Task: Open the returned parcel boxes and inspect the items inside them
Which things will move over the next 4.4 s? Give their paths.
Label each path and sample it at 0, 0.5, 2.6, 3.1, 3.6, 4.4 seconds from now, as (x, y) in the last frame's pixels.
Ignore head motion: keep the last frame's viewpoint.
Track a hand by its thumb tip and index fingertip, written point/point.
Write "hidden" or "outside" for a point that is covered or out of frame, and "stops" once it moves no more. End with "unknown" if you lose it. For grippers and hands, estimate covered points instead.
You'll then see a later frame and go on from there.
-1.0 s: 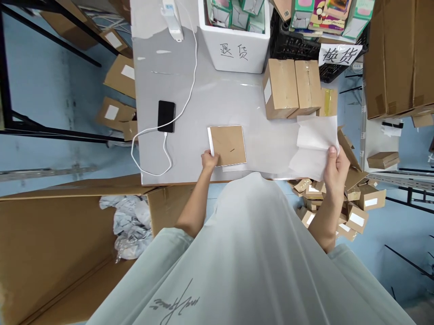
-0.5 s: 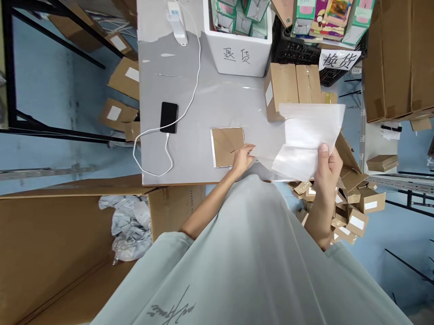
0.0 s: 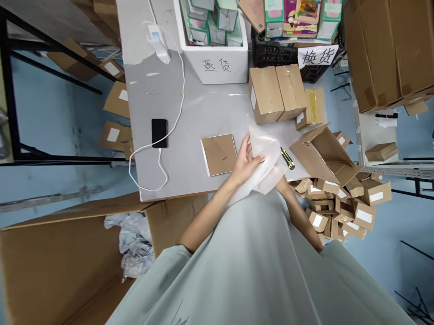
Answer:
white foam wrapping sheet: (263, 164) (303, 157) (329, 159) stops
white photo frame with green picture: (220, 154) (220, 154) (221, 155) (226, 158) (241, 160) (266, 156)
left hand: (264, 154)/(257, 133) (301, 164)/(299, 155) (211, 171)/(210, 166) (218, 166)/(214, 171) (241, 177)/(231, 176) (245, 163)/(242, 160)
right hand: (254, 174)/(257, 163) (303, 163)/(304, 152) (235, 159)/(237, 157) (238, 155)/(241, 162) (244, 158)/(248, 156) (259, 153)/(251, 165)

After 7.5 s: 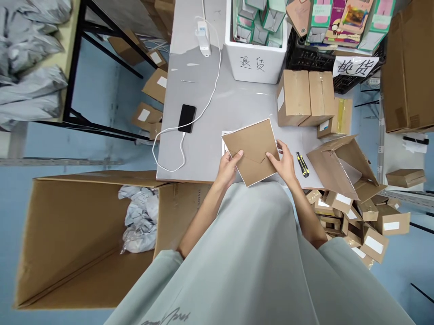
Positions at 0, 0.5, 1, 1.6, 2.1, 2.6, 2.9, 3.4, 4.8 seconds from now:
white photo frame with green picture: (252, 152) (256, 151) (269, 133) (274, 105) (336, 20) (338, 11) (343, 10) stops
white photo frame with beige picture: (224, 144) (224, 144) (224, 144) (224, 144) (224, 144) (224, 144) (233, 144) (236, 145) (255, 170)
left hand: (243, 151)/(243, 147) (251, 164)/(262, 163) (252, 150)/(244, 137) (272, 119)/(267, 112) (321, 40)/(314, 35) (278, 74)/(275, 69) (225, 136)/(222, 134) (231, 153)/(227, 154) (240, 166)/(233, 148)
right hand: (266, 152)/(273, 140) (280, 151)/(275, 151) (273, 152)/(275, 146) (284, 127)/(284, 128) (328, 40)/(334, 48) (324, 41)/(329, 37) (261, 120)/(267, 121) (243, 150)/(252, 152) (279, 160)/(280, 160)

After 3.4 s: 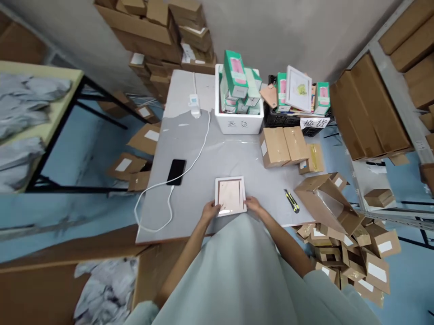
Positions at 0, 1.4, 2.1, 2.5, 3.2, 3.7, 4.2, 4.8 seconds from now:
white photo frame with beige picture: (231, 196) (253, 230) (255, 230) (238, 208) (243, 210) (252, 215) (261, 193) (249, 204)
left hand: (225, 203)/(221, 203) (238, 223)/(229, 206) (245, 229)/(243, 211) (238, 218)/(237, 204) (241, 219)/(239, 204) (240, 219)/(239, 203) (239, 213)/(234, 200) (244, 219)/(249, 206)
right hand: (237, 198)/(246, 199) (272, 209)/(273, 208) (267, 220)/(268, 208) (266, 212)/(266, 194) (260, 221)/(256, 206) (266, 219)/(256, 217) (271, 211)/(270, 205) (261, 214)/(256, 208)

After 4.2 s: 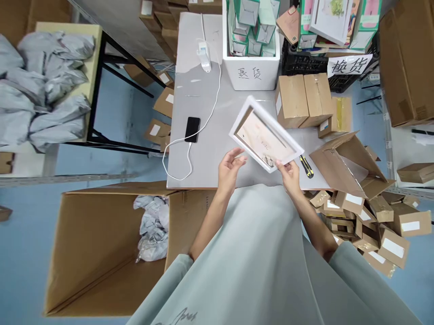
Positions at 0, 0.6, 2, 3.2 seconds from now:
white photo frame with beige picture: (266, 135) (250, 144) (279, 122) outside
left hand: (242, 157)/(239, 149) (246, 160)/(254, 154) (263, 149)/(270, 144) (323, 83)/(313, 82)
right hand: (277, 161)/(277, 158) (267, 166)/(263, 161) (282, 156)/(284, 157) (343, 36)/(332, 50)

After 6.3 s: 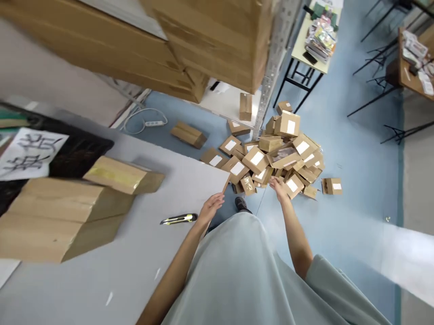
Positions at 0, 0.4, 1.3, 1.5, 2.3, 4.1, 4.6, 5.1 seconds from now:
small box with yellow tape: (124, 176) (124, 176) (124, 176) (115, 172) hidden (72, 248) (102, 294) (114, 263)
left hand: (224, 198)/(222, 195) (159, 248)/(167, 240) outside/(85, 314) outside/(84, 299) (130, 256)/(137, 244) (70, 275)/(61, 264) (107, 313)/(85, 317) (122, 297)/(78, 295)

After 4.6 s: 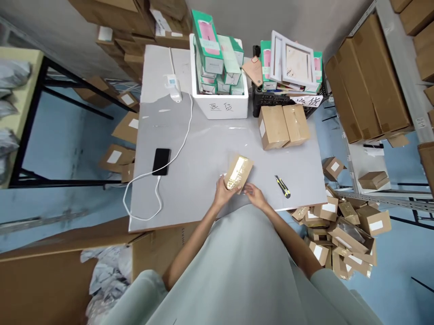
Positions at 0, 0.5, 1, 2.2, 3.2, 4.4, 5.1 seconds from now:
small box with yellow tape: (239, 173) (257, 170) (266, 153) (250, 180) (238, 185) (236, 191) (237, 185)
left hand: (242, 187)/(229, 174) (248, 189)/(244, 165) (255, 170)/(253, 147) unknown

